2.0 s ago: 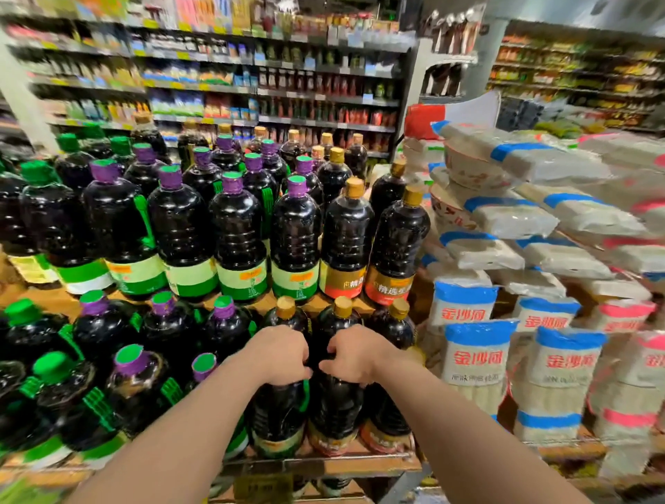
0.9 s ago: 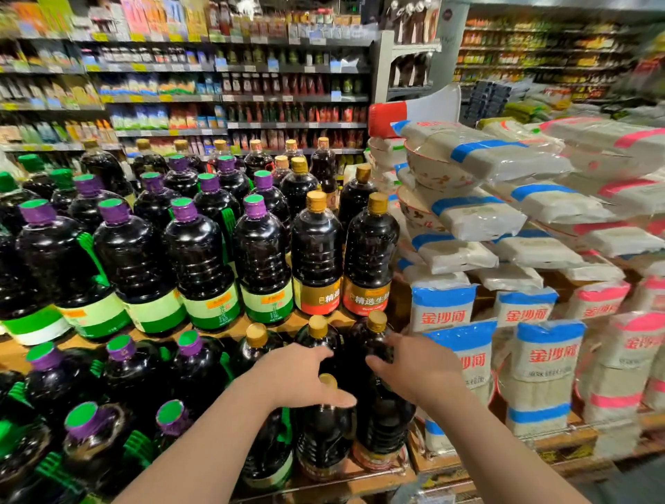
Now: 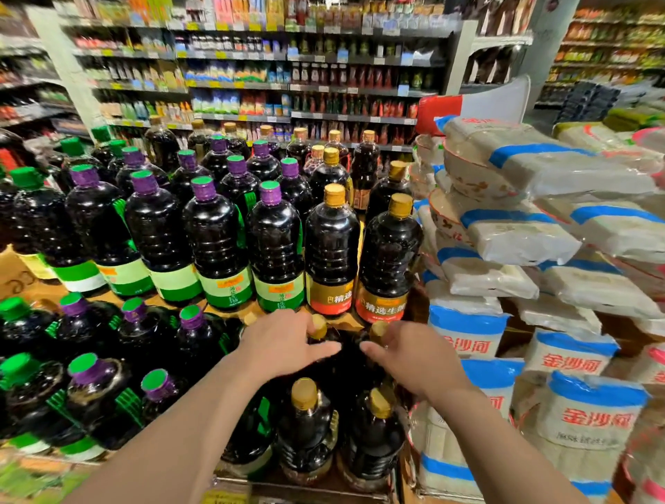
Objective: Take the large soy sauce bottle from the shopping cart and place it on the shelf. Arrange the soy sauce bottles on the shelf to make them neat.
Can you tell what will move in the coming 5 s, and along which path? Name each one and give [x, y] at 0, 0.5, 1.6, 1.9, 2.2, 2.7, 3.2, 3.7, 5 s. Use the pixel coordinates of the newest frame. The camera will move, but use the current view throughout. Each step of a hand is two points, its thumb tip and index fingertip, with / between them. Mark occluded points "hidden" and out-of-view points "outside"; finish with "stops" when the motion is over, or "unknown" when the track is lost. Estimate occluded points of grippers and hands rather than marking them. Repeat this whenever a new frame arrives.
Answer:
left hand: [345, 347]/[318, 322] [336, 350]/[342, 326] [158, 420]/[196, 377] [138, 424]/[191, 398] [162, 404]/[195, 368] [16, 358]/[28, 339] [26, 384]/[44, 356] [19, 377]/[32, 346] outside
right hand: [359, 343]/[381, 341] [348, 345]/[363, 336] [223, 319]/[242, 318] [224, 331]/[254, 322] [223, 331]/[250, 323] [128, 259]/[134, 274] [45, 315]/[75, 309] [55, 311]/[72, 316] outside

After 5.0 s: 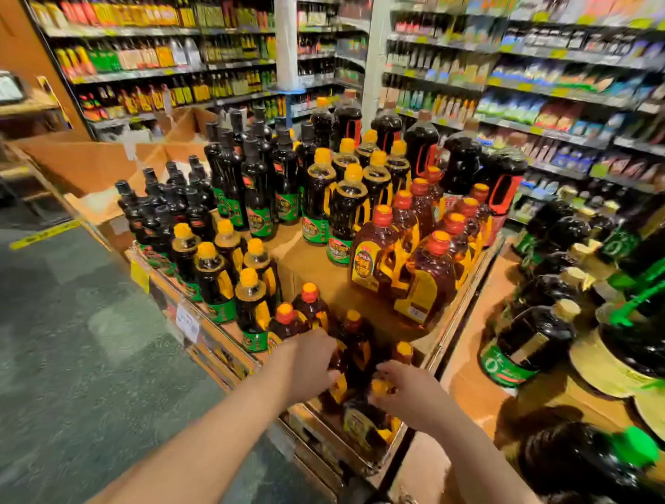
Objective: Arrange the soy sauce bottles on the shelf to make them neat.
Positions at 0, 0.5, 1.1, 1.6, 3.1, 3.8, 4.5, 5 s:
left hand: [341, 366]/[338, 339] [328, 368]/[316, 351] [351, 351]/[324, 330] [348, 337]/[360, 329] [266, 319]/[257, 308] [232, 242]/[226, 227] [212, 276]/[233, 274] [232, 219]/[226, 209]
right hand: [368, 391]/[374, 362] [373, 394]/[350, 377] [364, 346]/[380, 342] [393, 360]/[399, 350] [297, 306]/[305, 293] [261, 247]/[270, 253] [223, 292]/[248, 279] [248, 233]/[265, 240]

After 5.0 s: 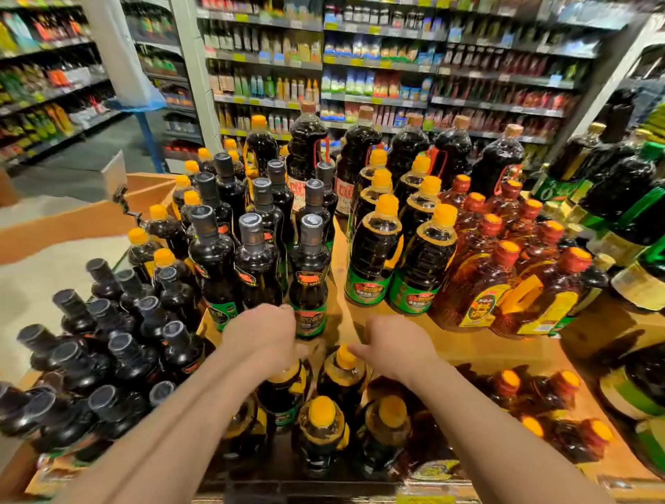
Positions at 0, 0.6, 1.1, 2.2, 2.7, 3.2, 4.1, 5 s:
red-capped amber cooking wine jug: [478, 289] [478, 289] [478, 289] [478, 289] [472, 292] [475, 308] [467, 314] [467, 314]
red-capped amber cooking wine jug: [542, 296] [542, 296] [542, 296] [542, 296] [536, 298] [538, 313] [528, 319] [528, 319]
red-capped amber cooking wine jug: [476, 243] [476, 243] [476, 243] [476, 243] [476, 243] [476, 243] [479, 251] [485, 266]
red-capped amber cooking wine jug: [535, 251] [535, 251] [535, 251] [535, 251] [535, 251] [535, 251] [538, 259] [535, 274]
left hand: [311, 341]/[282, 331] [312, 370]/[314, 349] [238, 446]/[231, 401] [487, 264]/[455, 243] [534, 269]/[499, 257] [545, 287]/[520, 270] [522, 230]/[488, 223] [511, 249]/[498, 239]
right hand: [346, 346]/[371, 343] [336, 376]/[351, 352] [277, 363]/[292, 348] [563, 246]/[579, 246] [545, 261]/[567, 259] [553, 271]/[588, 275] [548, 228]/[547, 218] [532, 256]/[536, 248]

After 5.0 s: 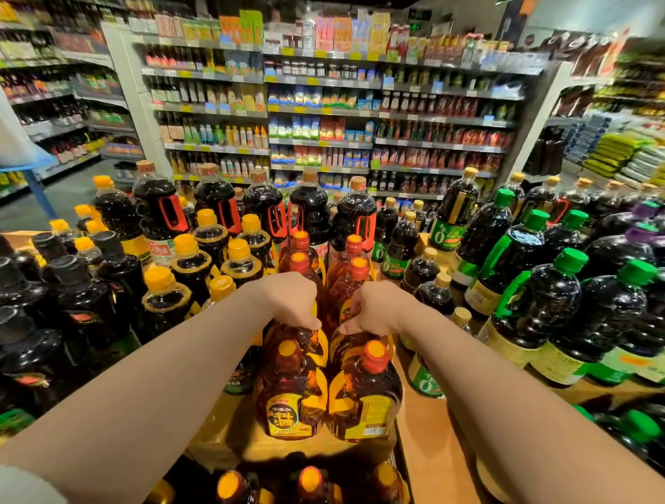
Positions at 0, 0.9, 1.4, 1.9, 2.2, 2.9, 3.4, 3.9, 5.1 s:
red-capped amber cooking wine jug: [301, 283] [303, 294] [301, 298] [303, 298] [304, 296] [308, 300] [308, 299] [305, 301] [302, 299]
red-capped amber cooking wine jug: [353, 286] [356, 298] [356, 302] [361, 303] [363, 303] [362, 303] [362, 299] [360, 302] [358, 303]
left hand: [321, 318]/[291, 310] [328, 272]/[299, 274] [313, 279]/[302, 281] [319, 266]/[297, 273] [314, 264]/[298, 268] [319, 281]/[315, 271] [315, 287]/[306, 275] [310, 293]/[316, 278] [312, 258]/[303, 255]
right hand: [337, 327]/[357, 313] [335, 280]/[351, 274] [339, 287]/[354, 277] [357, 286]/[356, 276] [356, 285]/[358, 277] [342, 285]/[356, 275] [359, 279]/[372, 280] [351, 286]/[370, 285] [347, 253]/[350, 243]

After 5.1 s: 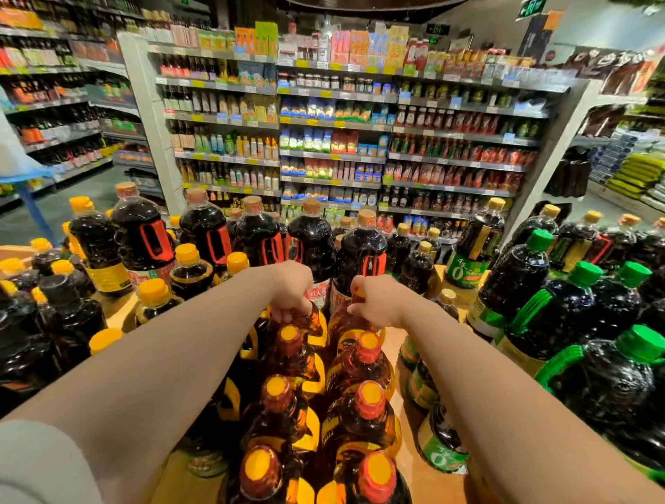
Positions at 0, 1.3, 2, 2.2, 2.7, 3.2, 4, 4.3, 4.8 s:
yellow-capped soy sauce jug with green label: [107, 344] [119, 419] [116, 423] [104, 443] [80, 486] [85, 486] [102, 471] stops
yellow-capped soy sauce jug with green label: [210, 431] [210, 431] [190, 429] [183, 450] [171, 490] [168, 496] [177, 483] stops
yellow-capped soy sauce jug with green label: [159, 309] [159, 309] [159, 309] [159, 309] [159, 309] [159, 309] [163, 340] [162, 348] [150, 357]
yellow-capped soy sauce jug with green label: [220, 323] [220, 323] [220, 323] [220, 323] [220, 323] [220, 323] [212, 353] [206, 362] [198, 373]
left hand: [307, 308]/[298, 301] [146, 373]/[129, 319] [142, 369]/[134, 354] [127, 390]/[120, 372] [102, 430]/[89, 410] [99, 449]/[81, 419] [183, 303]/[168, 284] [181, 308]/[175, 286] [165, 325]/[165, 300]
right hand: [349, 305]/[355, 290] [234, 301]/[253, 288] [125, 398]/[187, 378] [109, 423]/[166, 394] [85, 469]/[149, 421] [62, 480]/[147, 416] [183, 320]/[214, 304] [179, 333]/[206, 309] [171, 351]/[200, 318]

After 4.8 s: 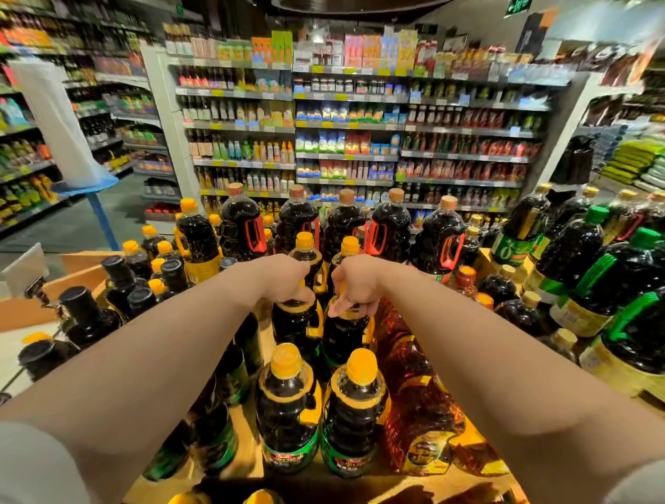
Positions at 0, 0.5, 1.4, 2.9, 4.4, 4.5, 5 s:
yellow-capped soy sauce jug with green label: [297, 324] [295, 342] [297, 352] [296, 348] [295, 339] stops
yellow-capped soy sauce jug with green label: [346, 268] [346, 268] [347, 280] [351, 296] [346, 306] [347, 304] [348, 300]
yellow-capped soy sauce jug with green label: [306, 265] [306, 265] [306, 265] [306, 265] [308, 283] [308, 284] [305, 300]
left hand: [314, 295]/[300, 277] [313, 316]/[300, 297] [313, 318]/[297, 301] [321, 320]/[299, 299] [321, 251]/[309, 238] [321, 253]/[310, 240] [320, 268]/[309, 259]
right hand: [331, 313]/[337, 289] [334, 326]/[342, 305] [335, 249]/[353, 240] [330, 279]/[351, 275] [334, 275]/[346, 267] [333, 276]/[346, 268] [332, 279]/[349, 271]

